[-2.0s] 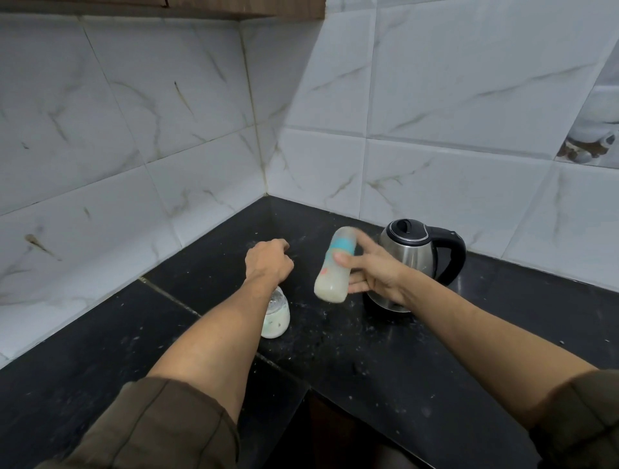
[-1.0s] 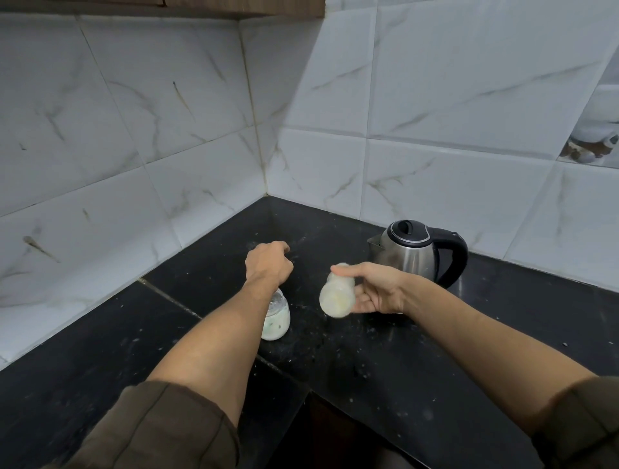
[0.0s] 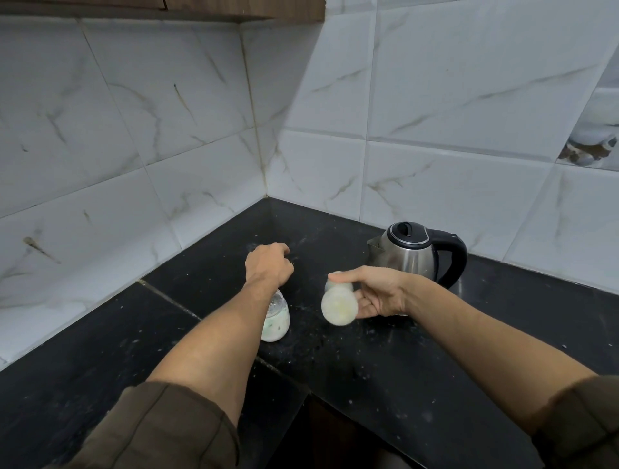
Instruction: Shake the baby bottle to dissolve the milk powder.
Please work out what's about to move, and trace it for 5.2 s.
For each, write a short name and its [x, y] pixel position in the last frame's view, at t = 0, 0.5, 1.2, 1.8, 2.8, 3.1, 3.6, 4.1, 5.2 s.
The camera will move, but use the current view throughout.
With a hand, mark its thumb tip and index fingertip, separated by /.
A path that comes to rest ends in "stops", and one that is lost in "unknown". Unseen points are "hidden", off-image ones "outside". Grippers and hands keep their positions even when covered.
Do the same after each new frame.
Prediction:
baby bottle with teal collar: [339, 301] [338, 279] [336, 267] [333, 280] [334, 295] [332, 293] [338, 292] [341, 254] [334, 288]
right hand: [328, 280]/[332, 290] [331, 272]/[332, 249] [332, 261]/[340, 237] [327, 268]/[334, 245] [327, 272]/[329, 283] [322, 275]/[326, 282] [328, 274]/[332, 285] [335, 243]/[344, 238] [324, 281]/[326, 261]

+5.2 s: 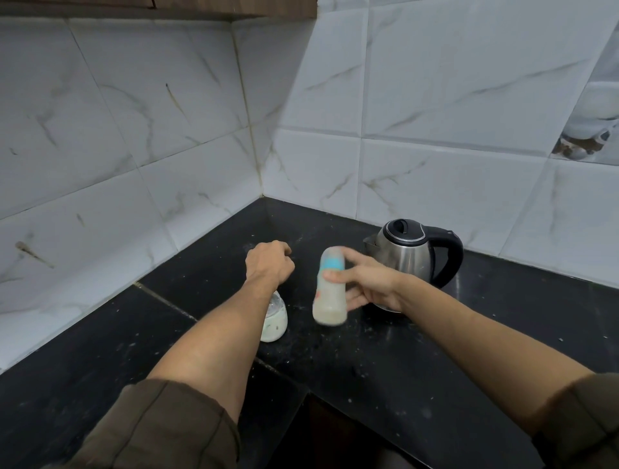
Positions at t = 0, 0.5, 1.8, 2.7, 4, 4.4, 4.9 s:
baby bottle with teal collar: [331, 287] [337, 294] [331, 304] [324, 282] [335, 305] [333, 304] [335, 272]
right hand: [321, 280]/[322, 260] [326, 275]/[329, 285] [321, 282]/[323, 283] [317, 280]/[318, 240] [325, 285]/[326, 292] [323, 281]/[324, 285] [329, 267]/[334, 246]

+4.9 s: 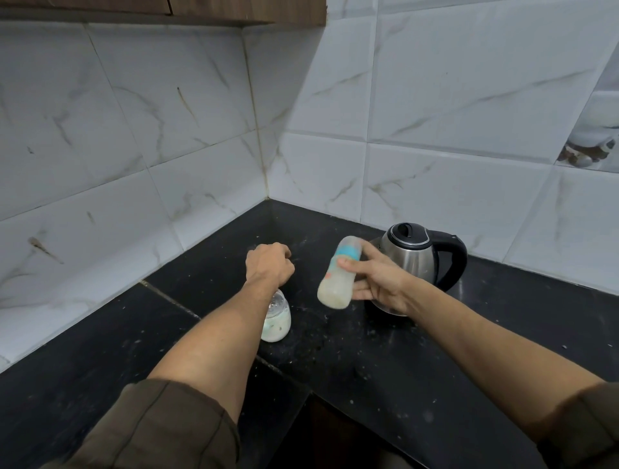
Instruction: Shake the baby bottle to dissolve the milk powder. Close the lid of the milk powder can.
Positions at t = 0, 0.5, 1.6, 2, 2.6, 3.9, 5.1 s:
baby bottle with teal collar: [339, 274] [333, 295] [337, 298] [335, 294] [334, 302] hidden [330, 297]
round lavender lid: hidden hidden hidden hidden hidden [251, 301] [263, 289]
left hand: [283, 260]/[288, 252] [285, 260]/[289, 251] [282, 262]/[287, 254] [273, 269]/[277, 257] [257, 268]/[258, 251] [216, 283]/[220, 272] [251, 319]/[245, 297]
right hand: [335, 268]/[339, 248] [326, 288]/[325, 257] [324, 288]/[331, 274] [327, 308]/[339, 279] [319, 310]/[336, 280] [245, 313]/[255, 290] [255, 307]/[273, 292]

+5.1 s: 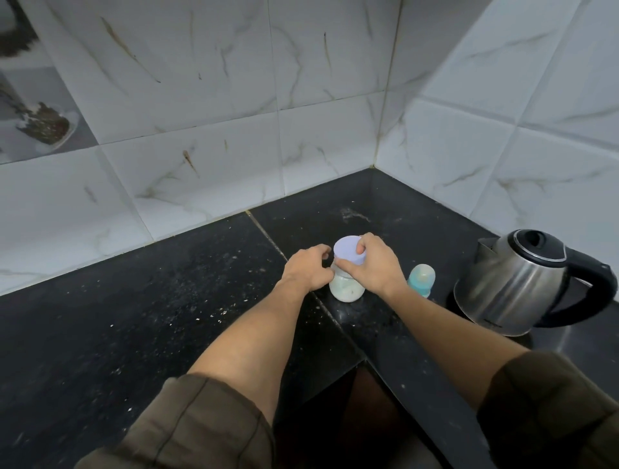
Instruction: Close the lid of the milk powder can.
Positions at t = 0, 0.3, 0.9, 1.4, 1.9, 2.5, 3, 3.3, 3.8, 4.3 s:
left hand: [330, 273]/[329, 252] [350, 294]/[338, 263] [359, 290]/[338, 259] [357, 289]/[338, 259] [357, 290]/[339, 259] [355, 291]/[347, 266] [359, 290]/[349, 267] [363, 289]/[349, 270] [363, 291]/[349, 269] [369, 287]/[351, 266]
right hand: [338, 263]/[359, 255] [339, 276]/[356, 256] [337, 273]/[358, 256] [344, 274]/[350, 253] [336, 268]/[357, 247] [333, 265]/[358, 251] [334, 261]/[357, 254] [334, 263]/[360, 256] [335, 260]/[360, 252] [336, 266]/[364, 255]

